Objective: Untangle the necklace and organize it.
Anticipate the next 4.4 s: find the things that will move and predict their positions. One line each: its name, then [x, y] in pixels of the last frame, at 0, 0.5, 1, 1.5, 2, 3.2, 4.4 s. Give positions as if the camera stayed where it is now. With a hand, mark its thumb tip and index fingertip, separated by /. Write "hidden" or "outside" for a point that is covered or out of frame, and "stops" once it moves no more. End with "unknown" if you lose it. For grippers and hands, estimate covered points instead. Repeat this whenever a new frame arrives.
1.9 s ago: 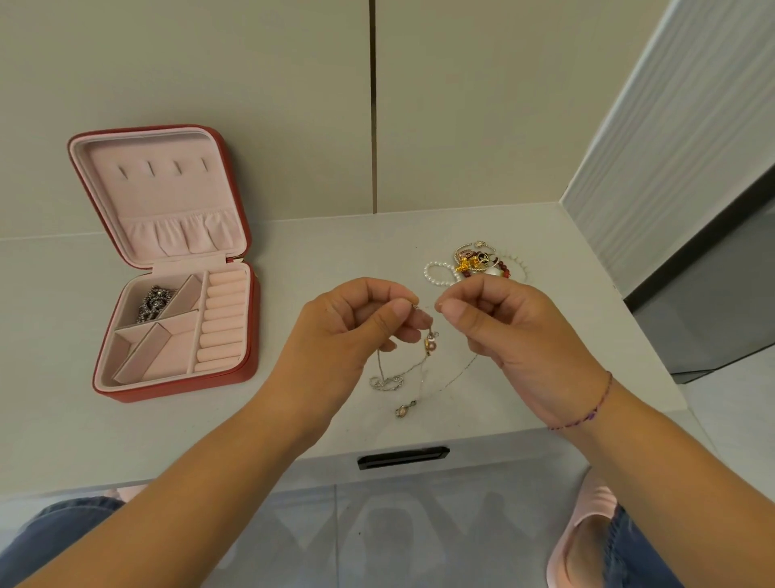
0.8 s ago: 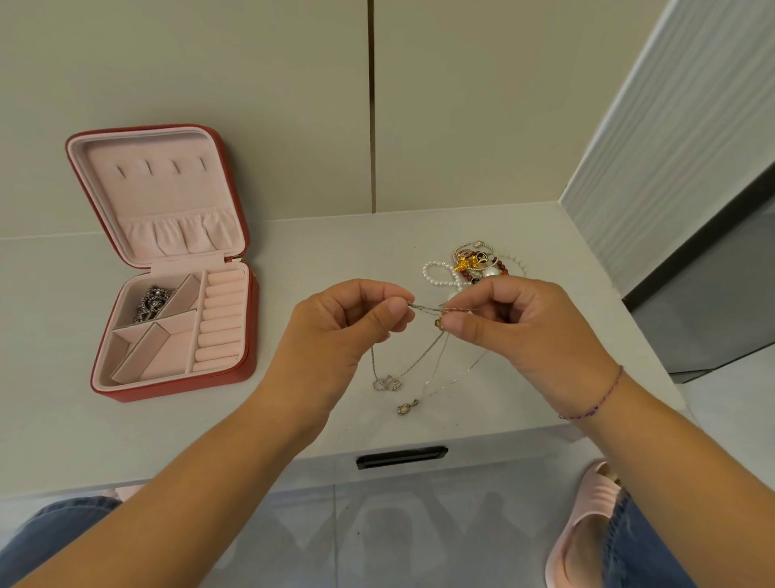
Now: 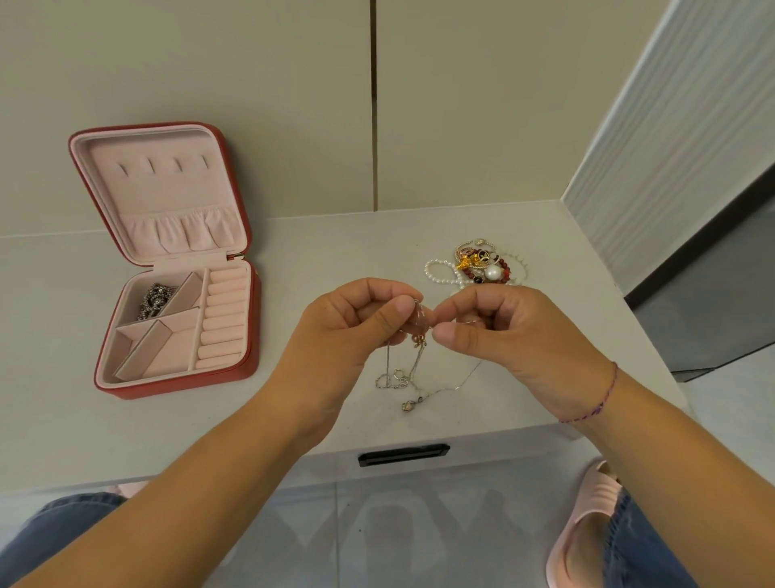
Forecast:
silver chain necklace with rose-gold bead pendant: [414, 352] [415, 351] [426, 349] [436, 346] [420, 343] [423, 348] [408, 367]
thin silver necklace with silver pendant: [424, 388] [424, 387] [424, 388] [424, 389] [425, 389] [435, 352] [432, 381]
left hand: [412, 303]/[422, 301] [424, 312]/[434, 305] [415, 306]/[424, 306] [443, 327]/[451, 310] [412, 310]/[413, 315] [375, 289]/[373, 298] [399, 307]/[437, 306]
right hand: [436, 334]/[429, 324] [428, 335]/[424, 327] [436, 324]/[433, 321] [448, 317]/[443, 316] [449, 310]/[447, 316] [484, 283]/[488, 296] [424, 357]/[405, 342]

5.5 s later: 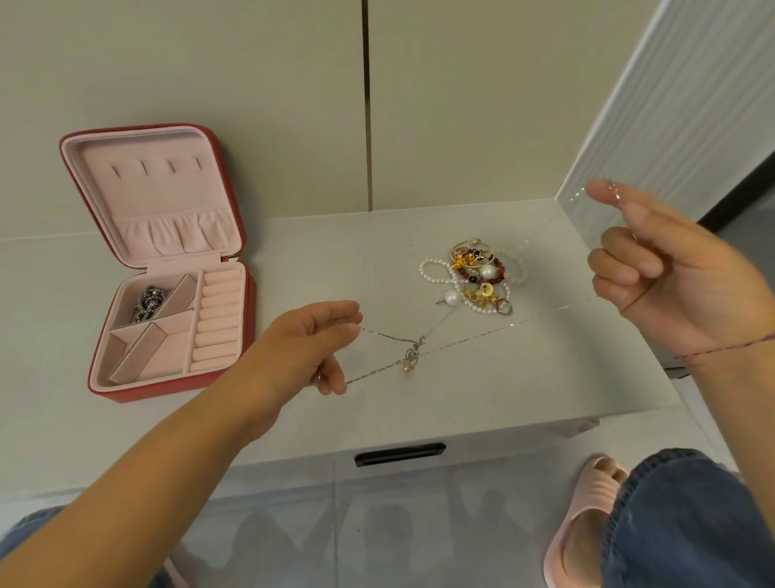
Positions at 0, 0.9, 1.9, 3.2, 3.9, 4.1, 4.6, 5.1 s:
silver chain necklace with rose-gold bead pendant: [414, 354] [415, 380] [411, 379] [407, 376] [408, 376] [409, 375] [398, 373] [399, 366]
thin silver necklace with silver pendant: [418, 355] [426, 392] [417, 393] [407, 389] [406, 391] [406, 390] [392, 384] [404, 377]
left hand: [351, 324]/[362, 303] [362, 366]/[372, 364] [397, 346]/[400, 353] [371, 351]/[374, 355] [391, 362]/[391, 357] [385, 360]/[384, 361] [399, 322]/[409, 332] [367, 317]/[376, 327]
right hand: [620, 204]/[589, 187] [511, 362]/[505, 356] [437, 377]/[432, 368] [425, 374]/[423, 376] [426, 372]/[425, 374] [426, 373]/[424, 370] [411, 377]/[403, 362] [416, 363]/[411, 364]

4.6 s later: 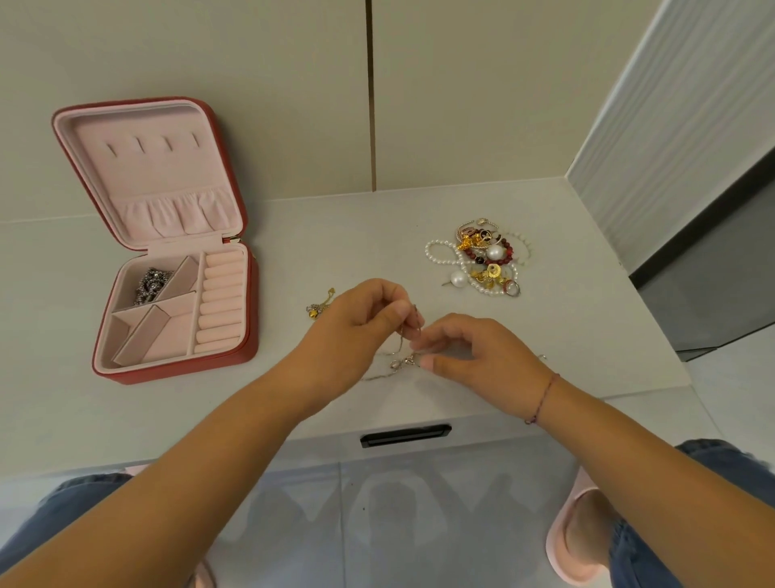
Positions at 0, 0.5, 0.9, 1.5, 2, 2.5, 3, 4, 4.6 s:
silver chain necklace with rose-gold bead pendant: [403, 354] [405, 347] [425, 330] [425, 319] [423, 321] [422, 305] [433, 324] [421, 320] [434, 335]
thin silver necklace with silver pendant: [397, 365] [410, 358] [418, 339] [425, 326] [426, 333] [423, 328] [430, 347] [415, 340] [431, 349]
left hand: [404, 302]/[415, 313] [371, 298]/[381, 307] [404, 326]/[406, 311] [408, 327]/[409, 329] [421, 322]/[430, 333] [410, 312]/[423, 307] [431, 323]/[433, 316] [420, 317]/[420, 314] [421, 322]/[426, 330]
right hand: [417, 359]/[409, 343] [422, 344]/[416, 345] [445, 309]/[430, 324] [450, 304]/[438, 316] [448, 309]/[441, 318] [442, 317]/[428, 323] [447, 312]/[433, 313] [465, 280]/[457, 288] [464, 277]/[462, 286]

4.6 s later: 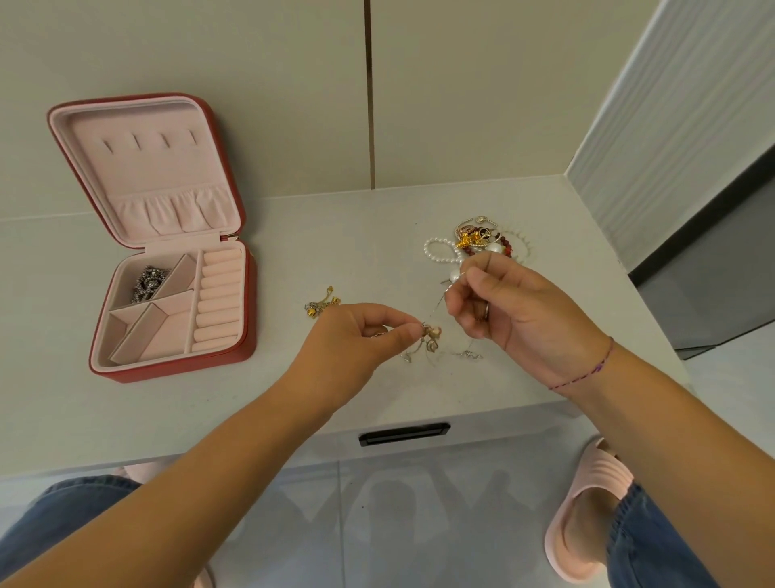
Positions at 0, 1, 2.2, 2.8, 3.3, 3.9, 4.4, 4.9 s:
silver chain necklace with rose-gold bead pendant: [432, 333] [435, 308] [447, 305] [452, 297] [450, 296] [483, 298] [549, 281] [498, 335]
thin silver necklace with silver pendant: [430, 347] [423, 336] [423, 347] [418, 346] [417, 343] [404, 323] [392, 333] [387, 346]
left hand: [420, 320]/[424, 328] [414, 310]/[423, 327] [431, 327]/[434, 313] [406, 324]/[413, 316] [412, 303]/[411, 297] [361, 268]/[379, 276] [329, 288]/[347, 276] [338, 297]/[353, 306]
right hand: [463, 275]/[461, 283] [447, 309]/[427, 291] [472, 261]/[452, 284] [468, 260]/[446, 283] [461, 261]/[441, 286] [532, 216]/[509, 244] [628, 191]/[603, 217] [480, 311]/[483, 321]

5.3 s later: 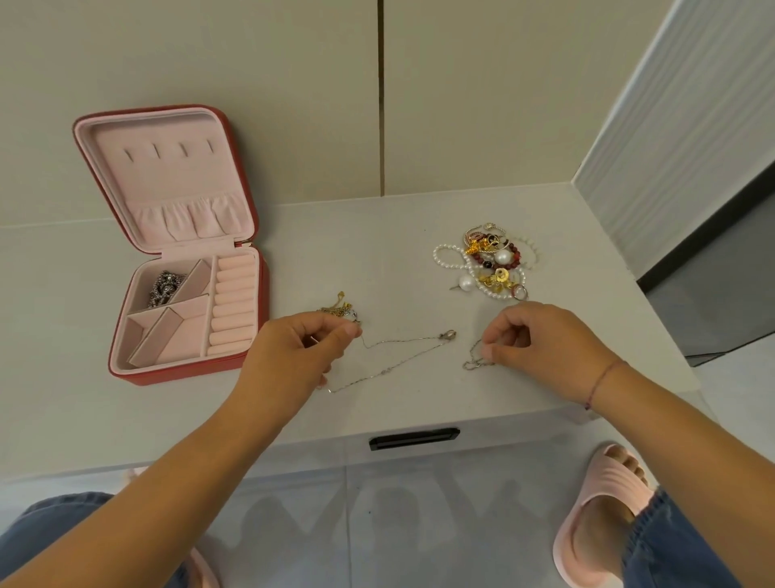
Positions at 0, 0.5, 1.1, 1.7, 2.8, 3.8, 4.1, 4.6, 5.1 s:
silver chain necklace with rose-gold bead pendant: [482, 356] [549, 337] [549, 337] [549, 337] [549, 337] [516, 337] [522, 339] [471, 372] [399, 379]
thin silver necklace with silver pendant: [394, 354] [375, 360] [405, 301] [428, 261] [438, 263] [438, 276] stops
left hand: [351, 322]/[359, 328] [336, 332]/[348, 321] [382, 214]/[387, 205] [389, 203]/[398, 194] [422, 196]/[421, 187] [490, 343]/[479, 320] [501, 354]/[487, 345] [433, 392]/[421, 386] [358, 387]/[342, 385]
right hand: [480, 351]/[483, 344] [442, 338]/[438, 331] [449, 331]/[448, 334] [449, 329]/[458, 338] [442, 333]/[454, 340] [560, 342]/[563, 333] [553, 337]/[564, 343] [512, 371]/[522, 380] [440, 379]/[443, 384]

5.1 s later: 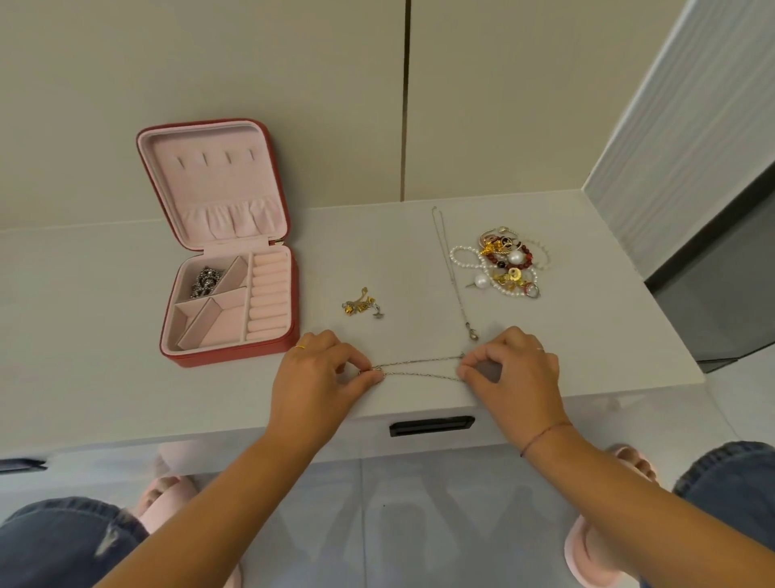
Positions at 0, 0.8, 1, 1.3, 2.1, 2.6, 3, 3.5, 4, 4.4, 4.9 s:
silver chain necklace with rose-gold bead pendant: [418, 367] [416, 318] [417, 305] [410, 308] [433, 290] [435, 287] [439, 273] [438, 272] [437, 266] [427, 254] [427, 254]
left hand: [381, 373]/[366, 370] [413, 371]/[397, 372] [417, 359]/[404, 357] [377, 284]/[384, 275] [419, 246]/[416, 215] [417, 251]/[413, 220] [424, 233]/[424, 207] [423, 230]/[422, 203] [424, 224]/[418, 200] [419, 226]/[408, 199] [337, 317]/[334, 289]
right hand: [456, 368]/[459, 371] [423, 259]/[450, 248] [420, 242]/[450, 227] [413, 290]/[409, 287] [449, 384]/[443, 360] [476, 346]/[464, 335] [459, 350]/[451, 325] [453, 352]/[449, 324] [455, 354]/[448, 327] [453, 355]/[453, 319] [380, 328]/[385, 302]

